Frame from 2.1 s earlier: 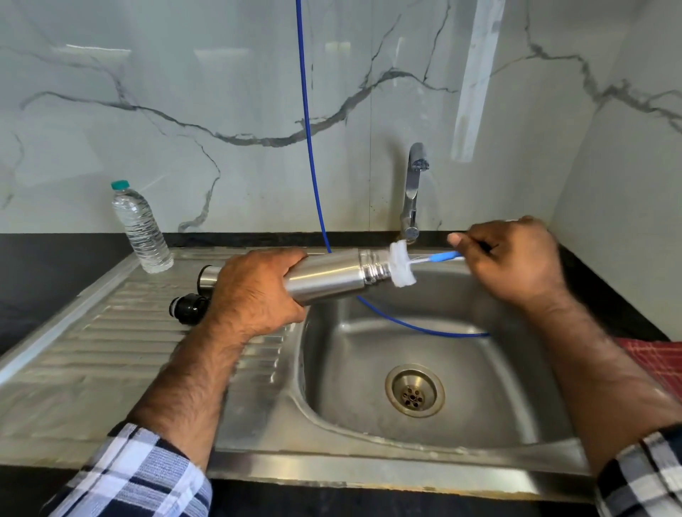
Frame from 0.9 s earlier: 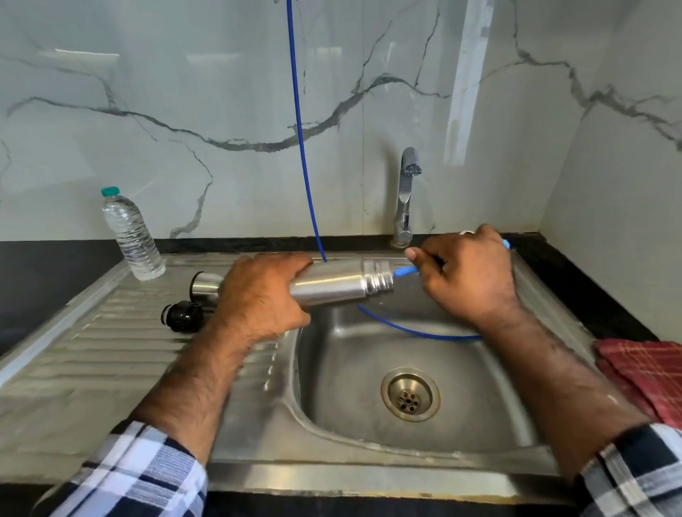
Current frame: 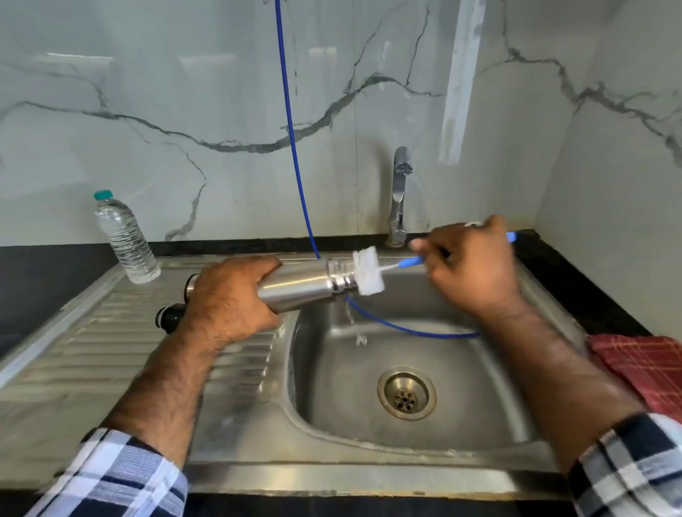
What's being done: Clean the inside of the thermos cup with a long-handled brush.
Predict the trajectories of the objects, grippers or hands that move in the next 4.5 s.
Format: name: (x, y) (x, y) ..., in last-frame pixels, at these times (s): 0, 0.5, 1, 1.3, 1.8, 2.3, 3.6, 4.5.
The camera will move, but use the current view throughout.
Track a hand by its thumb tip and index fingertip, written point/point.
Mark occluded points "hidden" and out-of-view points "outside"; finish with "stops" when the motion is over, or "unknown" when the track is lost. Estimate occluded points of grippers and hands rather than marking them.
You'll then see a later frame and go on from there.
stainless steel thermos: (279, 288) (258, 282) (242, 284) (243, 280) (233, 279) (232, 277) (244, 282) (240, 279)
blue and white bottle brush: (387, 268) (413, 250) (395, 281) (412, 254) (401, 275) (401, 295) (411, 311) (407, 271)
left hand: (282, 320)/(281, 269) (267, 315)/(260, 261) (246, 316)/(246, 256) (252, 314)/(247, 252) (235, 313)/(234, 252) (232, 313)/(235, 250) (237, 314)/(246, 255) (249, 310)/(242, 250)
right hand: (419, 240)/(438, 262) (450, 225)/(471, 249) (424, 282)/(433, 297) (444, 248)/(443, 241) (433, 279)/(438, 292) (416, 298)/(411, 308) (427, 318)/(425, 337) (431, 267)/(431, 277)

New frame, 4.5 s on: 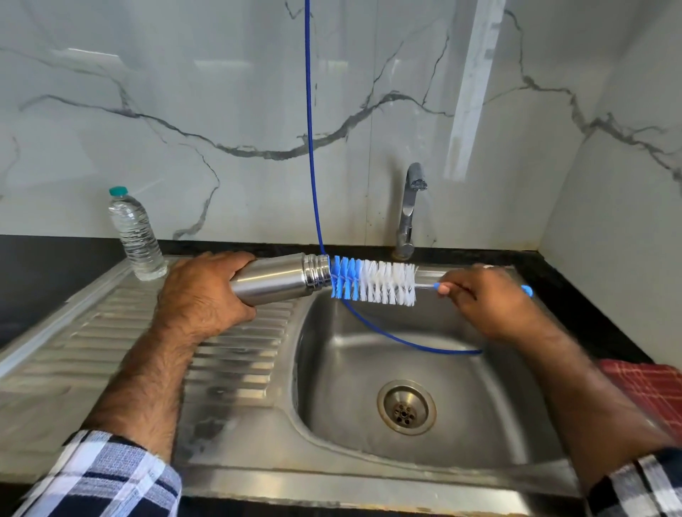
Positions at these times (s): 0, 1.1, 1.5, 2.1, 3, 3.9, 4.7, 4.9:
stainless steel thermos: (252, 282) (248, 274) (243, 279) (216, 264) (278, 237) (174, 217) (189, 217) (190, 216)
blue and white bottle brush: (416, 285) (426, 262) (433, 241) (463, 179) (415, 224) (250, 235) (269, 241) (269, 240)
left hand: (258, 313)/(255, 254) (256, 304)/(246, 246) (246, 310)/(243, 248) (235, 301)/(211, 250) (315, 273)/(289, 243) (219, 236)/(194, 218) (230, 243)/(207, 222) (231, 244)/(207, 222)
right hand: (440, 283)/(439, 292) (463, 265)/(458, 257) (476, 229)/(462, 225) (493, 175)/(493, 175) (427, 254)/(413, 266) (262, 232)/(271, 228) (287, 239)/(289, 234) (285, 240)/(288, 234)

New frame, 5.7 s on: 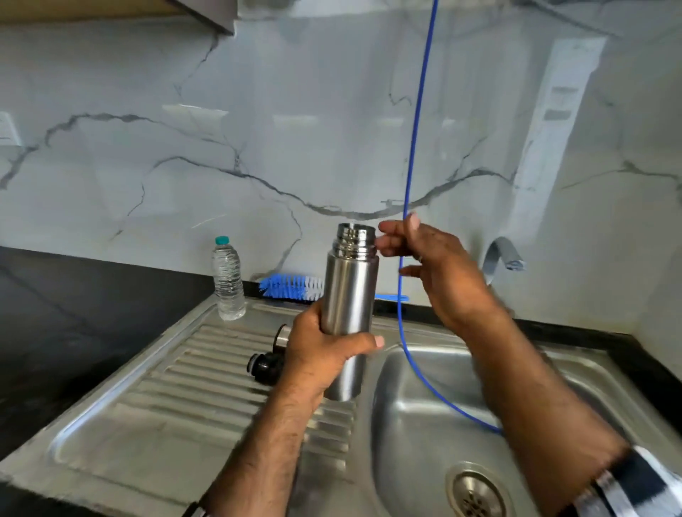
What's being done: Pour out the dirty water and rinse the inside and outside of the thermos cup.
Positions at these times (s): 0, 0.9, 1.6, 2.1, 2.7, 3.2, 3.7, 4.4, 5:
stainless steel thermos: (350, 309) (536, 436) (534, 476) (551, 470) (541, 435) (507, 420) (495, 420) (484, 400) (487, 377)
left hand: (382, 344)/(353, 312) (457, 375)/(437, 360) (447, 360)/(425, 355) (447, 360)/(427, 356) (450, 356)/(433, 354) (486, 310)/(477, 302) (476, 307)/(472, 310) (447, 322)/(451, 326) (432, 314)/(435, 320)
right hand: (402, 220)/(379, 230) (488, 406)/(507, 386) (492, 470)/(511, 446) (499, 480)/(509, 451) (486, 437)/(489, 411) (480, 396)/(510, 380) (470, 396)/(500, 385) (466, 386)/(495, 368) (469, 366)/(494, 347)

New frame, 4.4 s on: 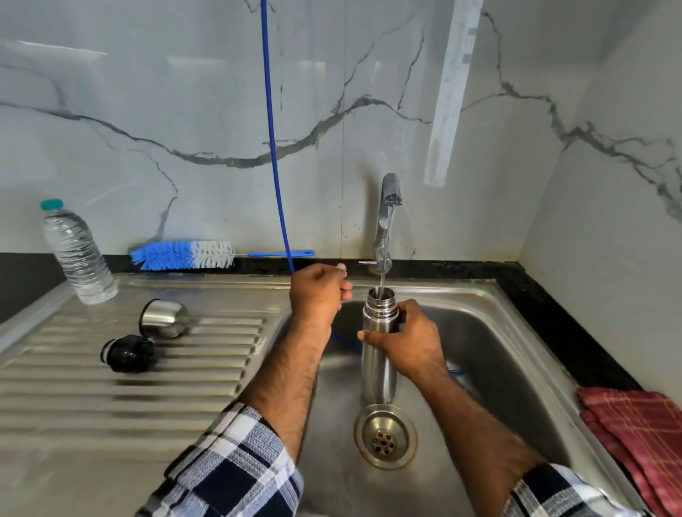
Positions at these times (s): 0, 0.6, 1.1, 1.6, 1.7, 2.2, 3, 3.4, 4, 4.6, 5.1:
stainless steel thermos: (379, 345) (379, 322) (377, 319) (379, 333) (378, 341) (388, 387) (385, 384) (377, 334) (375, 335) (435, 366) (426, 359)
left hand: (340, 271)/(344, 275) (325, 265)/(329, 271) (319, 262)/(322, 268) (321, 264)/(325, 270) (324, 265)/(327, 270) (325, 268)/(329, 271) (324, 270)/(328, 273) (322, 270)/(326, 273) (322, 269)/(326, 272) (321, 270)/(326, 273) (322, 264)/(325, 270)
right hand: (361, 334)/(390, 311) (361, 313)/(386, 291) (359, 311)/(379, 294) (361, 315)/(380, 300) (360, 317)/(380, 305) (373, 333)/(386, 344) (372, 335)/(379, 344) (367, 323)/(390, 291) (364, 324)/(388, 290) (386, 389)/(377, 362) (373, 363)/(376, 334)

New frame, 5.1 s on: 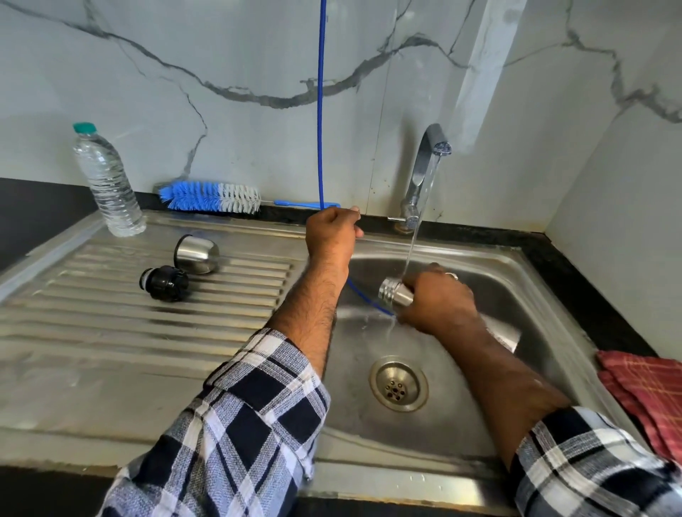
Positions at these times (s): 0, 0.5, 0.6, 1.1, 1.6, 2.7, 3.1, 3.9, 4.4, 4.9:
stainless steel thermos: (450, 314) (400, 265) (399, 248) (379, 255) (368, 235) (371, 233) (364, 233) (379, 243) (390, 254) (398, 258)
left hand: (356, 214)/(358, 220) (353, 230)/(344, 241) (357, 221)/(344, 243) (336, 220)/(333, 231) (317, 212)/(318, 221) (326, 208)/(318, 215) (308, 213)/(313, 221) (329, 215)/(329, 221) (351, 222)/(344, 232) (368, 218)/(355, 226)
right hand: (398, 315)/(401, 289) (418, 226)/(444, 221) (432, 220)/(447, 231) (419, 219)/(419, 242) (438, 207)/(418, 223) (425, 213)/(416, 235) (422, 198)/(414, 219) (428, 232)/(416, 256) (373, 227)/(381, 248) (384, 229)/(383, 261)

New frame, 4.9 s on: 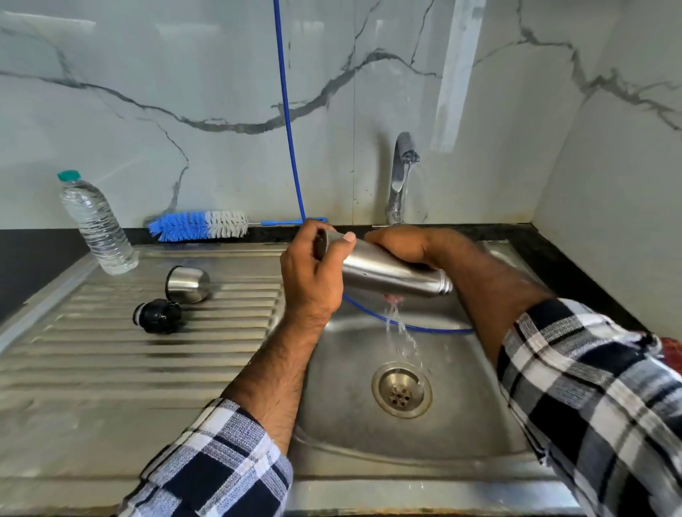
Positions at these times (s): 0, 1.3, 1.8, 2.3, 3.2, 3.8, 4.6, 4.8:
stainless steel thermos: (382, 267) (369, 245) (380, 247) (382, 246) (377, 236) (369, 235) (391, 234) (410, 259)
left hand: (346, 231)/(335, 240) (319, 222)/(311, 244) (341, 230)/(325, 243) (334, 236)/(331, 258) (327, 252)/(350, 269) (301, 240)/(319, 254) (360, 239)/(357, 263) (364, 242)/(363, 278)
right hand: (366, 239)/(369, 270) (407, 213)/(398, 229) (414, 205)/(395, 228) (421, 200)/(408, 210) (410, 177)/(403, 185) (423, 171)/(421, 201) (390, 196)/(386, 214) (382, 228)/(404, 229)

